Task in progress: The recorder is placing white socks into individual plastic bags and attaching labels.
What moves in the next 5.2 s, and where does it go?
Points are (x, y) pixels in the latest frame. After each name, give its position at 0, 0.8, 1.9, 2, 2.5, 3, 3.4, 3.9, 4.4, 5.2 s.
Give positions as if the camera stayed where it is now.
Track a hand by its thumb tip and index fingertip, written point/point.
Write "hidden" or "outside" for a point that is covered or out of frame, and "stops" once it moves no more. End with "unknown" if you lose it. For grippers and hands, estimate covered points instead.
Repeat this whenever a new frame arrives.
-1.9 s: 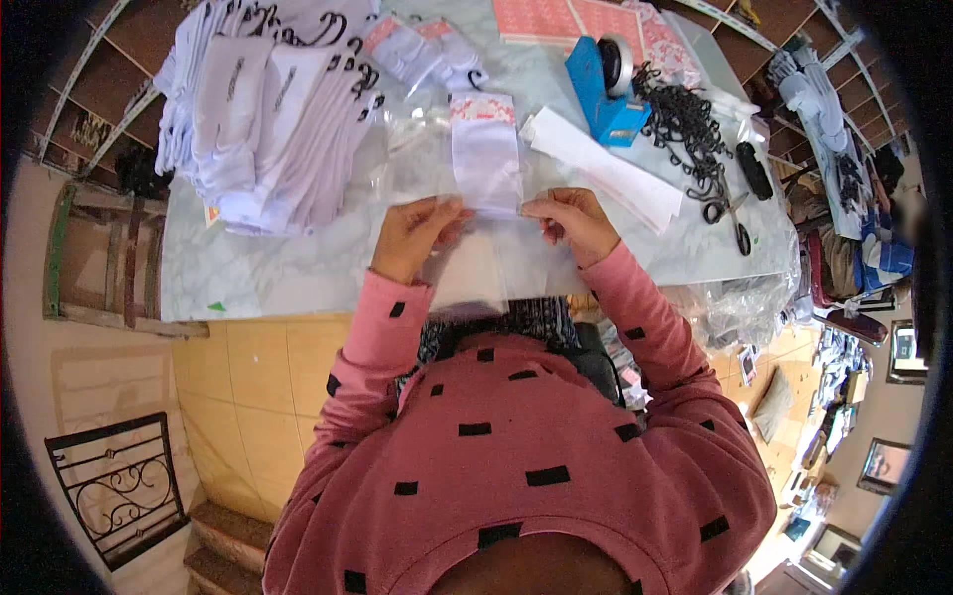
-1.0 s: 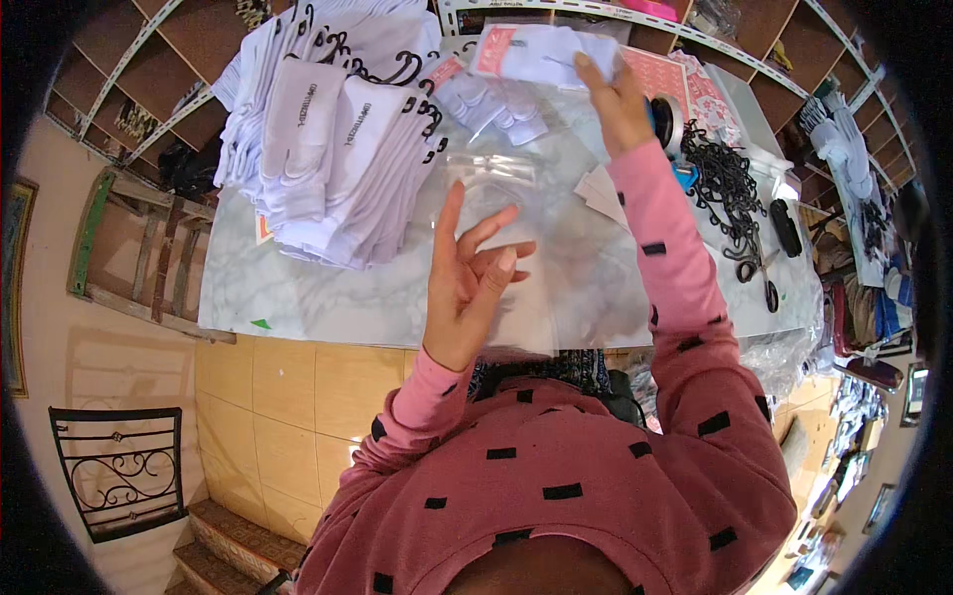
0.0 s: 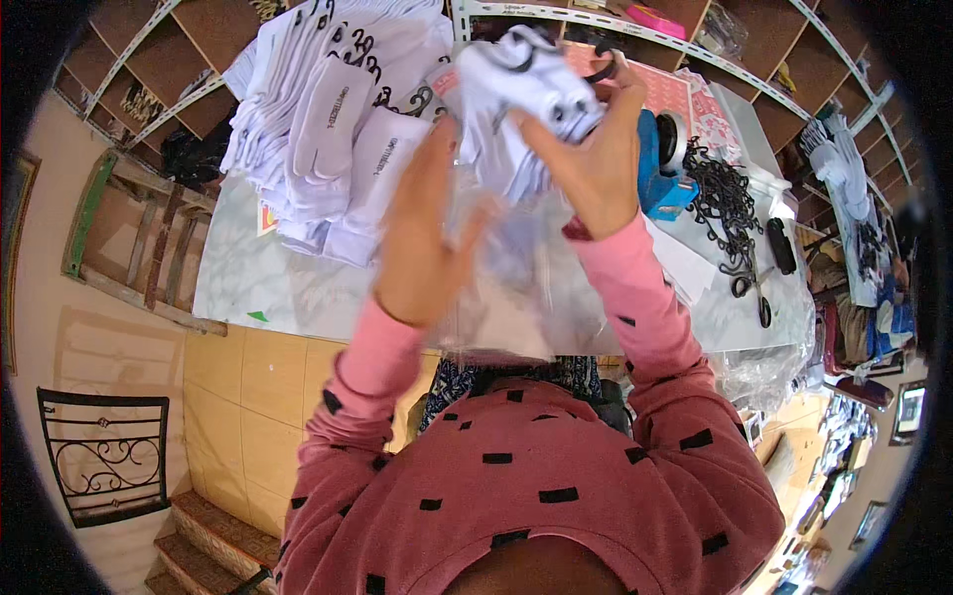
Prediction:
white sock pair with black hook: (521, 112) (562, 279) (572, 291) (572, 291) (572, 295) (573, 294) (575, 297) (576, 287) stops
pink and white paper label: hidden (632, 224) (617, 244) (610, 246) (586, 245) (573, 248) (566, 247) (576, 246) stops
left hand: (467, 189)/(442, 125) (544, 234)/(511, 194) (508, 259)/(510, 232) (533, 263)/(537, 241) (551, 217)/(544, 223) (557, 233)/(550, 225) (564, 229)/(554, 230) (565, 228)/(555, 224) (566, 226)/(557, 220) (508, 259)/(487, 216)
right hand: (526, 112)/(605, 68) (661, 259)/(670, 235) (622, 239)/(609, 222) (617, 250)/(603, 231) (598, 233)/(594, 228) (602, 231)/(599, 226) (587, 235)/(587, 225) (675, 177)/(675, 179) (679, 208)/(682, 219) (596, 246)/(620, 229)

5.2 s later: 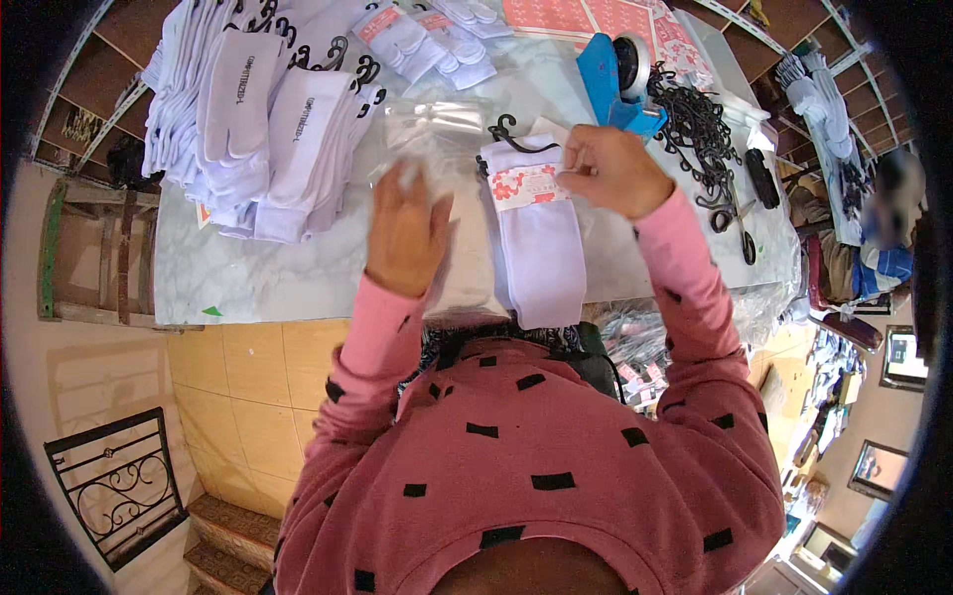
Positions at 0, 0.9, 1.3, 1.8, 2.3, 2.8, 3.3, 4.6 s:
white sock pair with black hook: (538, 231) (583, 179) (568, 162) (638, 222) (568, 208) (558, 204) (553, 203) (461, 127)
pink and white paper label: (527, 186) (577, 141) (563, 126) (623, 193) (539, 189) (533, 154) (532, 155) (415, 116)
clear plastic bag: (439, 201) (439, 193) (492, 165) (427, 151) (471, 160) (469, 125) (504, 161) (462, 127)
left hand: (455, 210)/(426, 166) (364, 170)/(368, 154) (476, 156)/(478, 132) (408, 134)/(414, 151) (493, 147)/(506, 129) (527, 154)/(451, 82) (515, 164)/(509, 150) (568, 183)/(561, 166)
right hand: (552, 186)/(578, 165) (597, 134)/(602, 92) (574, 131)/(571, 155) (652, 171)/(615, 99) (569, 179)/(553, 157) (570, 198)/(568, 204) (572, 211)/(576, 175) (571, 144)/(576, 93)

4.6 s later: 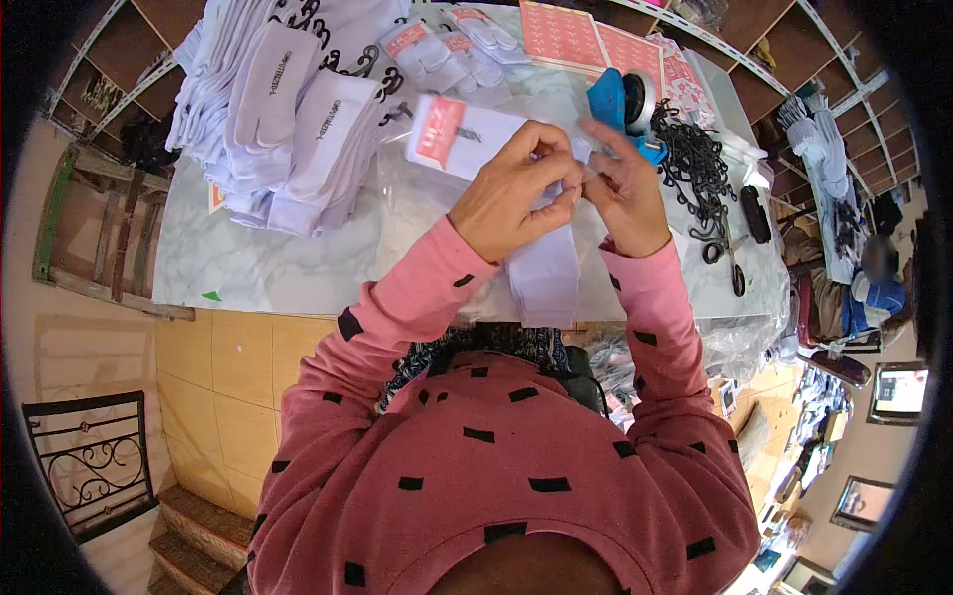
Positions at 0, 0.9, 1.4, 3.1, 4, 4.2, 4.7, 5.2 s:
white sock pair with black hook: (479, 146) (618, 231) (579, 215) (518, 175) (532, 173) (537, 177) (520, 122) (456, 44)
white sock pair with black hook: (543, 268) (543, 268) (543, 268) (543, 268) (543, 268) (543, 268) (543, 268) (535, 242)
pink and white paper label: (438, 131) (617, 220) (579, 214) (510, 123) (534, 116) (540, 120) (517, 70) (439, 15)
clear plastic bag: (479, 146) (607, 215) (569, 206) (518, 180) (532, 185) (536, 184) (520, 122) (456, 44)
left hand: (573, 206)/(568, 190) (574, 137)/(555, 118) (536, 166)/(534, 153) (493, 218)/(482, 237) (499, 217)/(477, 239) (502, 217)/(479, 239) (477, 146)/(449, 171) (520, 204)/(500, 161)
right hand: (578, 172)/(586, 125) (612, 129)/(607, 115) (576, 149)/(573, 145) (561, 229)/(563, 243) (642, 177)/(643, 185) (603, 191)/(605, 199) (599, 198)/(618, 195) (638, 232)/(650, 209)

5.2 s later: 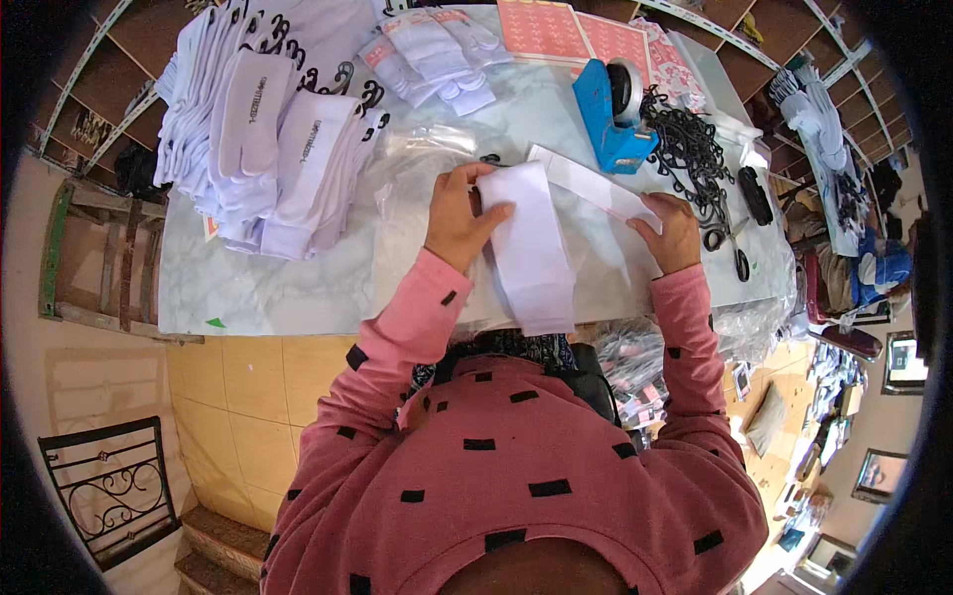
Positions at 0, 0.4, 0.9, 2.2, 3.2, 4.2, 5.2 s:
white sock pair with black hook: (527, 245) (526, 254) (529, 258) (537, 258) (534, 256) (536, 261) (591, 196)
pink and white paper label: (593, 186) (641, 158) (572, 203) (528, 213) (529, 213) (518, 213) (585, 156)
clear plastic bag: hidden hidden hidden hidden hidden (433, 223) (464, 195)
blue tape dispenser: (614, 115) (614, 115) (614, 115) (613, 116) (583, 105) stops
left hand: (511, 206)/(487, 164) (493, 200)/(481, 183) (477, 187)/(476, 159) (513, 197)/(502, 196) (514, 197)/(504, 194) (416, 246)/(372, 209) (399, 173)/(410, 166)
right hand: (635, 223)/(645, 198) (658, 177)/(661, 168) (560, 187)/(555, 180) (623, 137)/(648, 131) (625, 143)/(628, 156) (517, 224)/(540, 195) (609, 160)/(597, 140)

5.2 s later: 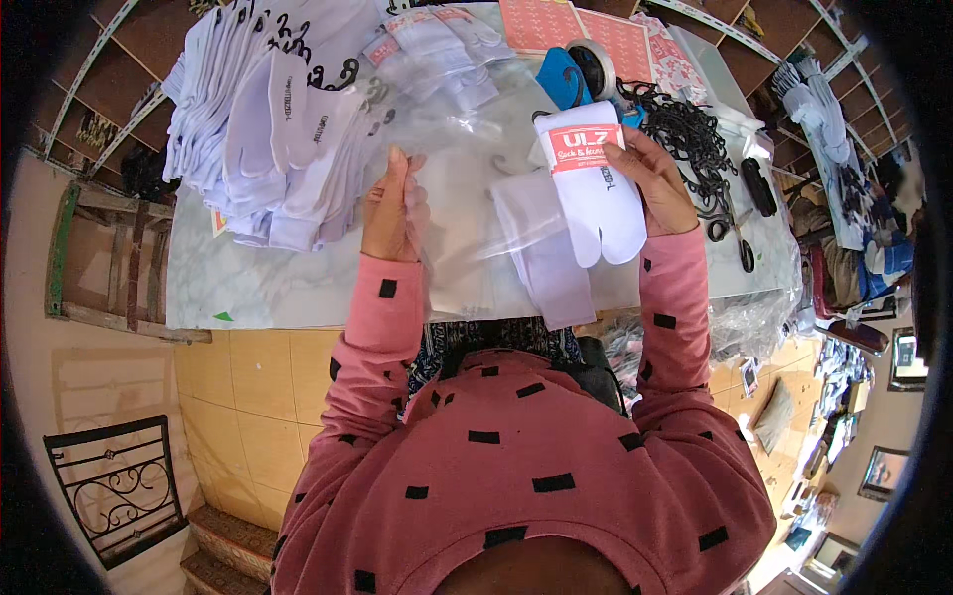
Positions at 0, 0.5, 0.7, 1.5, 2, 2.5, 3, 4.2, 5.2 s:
white sock pair with black hook: (593, 183) (598, 183) (562, 172) (618, 222) (574, 216) (535, 203) (548, 223) (538, 180) (592, 216)
pink and white paper label: (587, 146) (592, 150) (553, 139) (589, 188) (546, 201) (501, 180) (509, 191) (460, 153) (591, 209)
clear plastic bag: (469, 186) (463, 128) (461, 166) (440, 161) (481, 158) (481, 171) (514, 203) (498, 169) (583, 185)
left hand: (405, 165)/(415, 159) (421, 153)/(431, 131) (467, 167)/(469, 150) (435, 149)/(455, 174) (467, 170)/(507, 169) (484, 176)/(445, 146) (499, 189)/(489, 169) (533, 200)/(523, 187) (585, 218)/(584, 202)
right hand: (611, 149)/(599, 130) (609, 148)/(589, 143) (567, 143)/(558, 140) (621, 171)/(599, 149) (576, 176)/(568, 123) (557, 215)/(559, 208) (567, 225)/(575, 232) (559, 175)/(576, 116) (594, 124)/(592, 95)

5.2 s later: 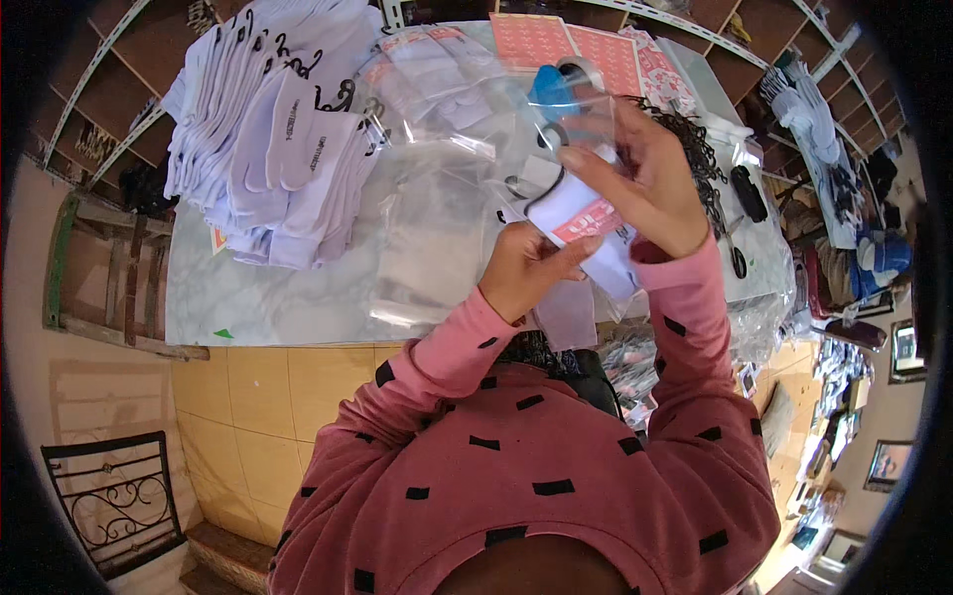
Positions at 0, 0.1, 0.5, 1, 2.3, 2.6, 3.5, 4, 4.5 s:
white sock pair with black hook: (587, 231) (593, 229) (599, 243) (584, 244) (535, 163) (524, 144) (517, 197) (500, 180) (531, 200)
pink and white paper label: (585, 225) (592, 222) (596, 241) (590, 257) (485, 153) (466, 143) (514, 158) (502, 129) (541, 155)
clear plastic bag: (578, 201) (580, 207) (580, 230) (566, 231) (539, 163) (534, 144) (517, 200) (502, 189) (530, 207)
blue tape dispenser: (564, 92) (564, 92) (564, 92) (564, 92) (564, 92) (564, 92) (564, 92) (564, 92) (583, 111)
left hand: (580, 233)/(579, 218) (587, 225)/(574, 200) (527, 186)/(512, 171) (530, 218)/(523, 197) (401, 136)/(410, 132) (381, 129)/(384, 132) (494, 244)/(496, 241) (467, 220)/(455, 249) (494, 225)/(491, 242)
right hand: (588, 142)/(586, 113) (576, 149)/(575, 136) (564, 165)/(564, 161) (555, 187)/(561, 180) (615, 147)/(614, 155) (680, 112)/(648, 101) (560, 252)/(567, 252) (563, 237)/(581, 205) (612, 117)/(614, 123)

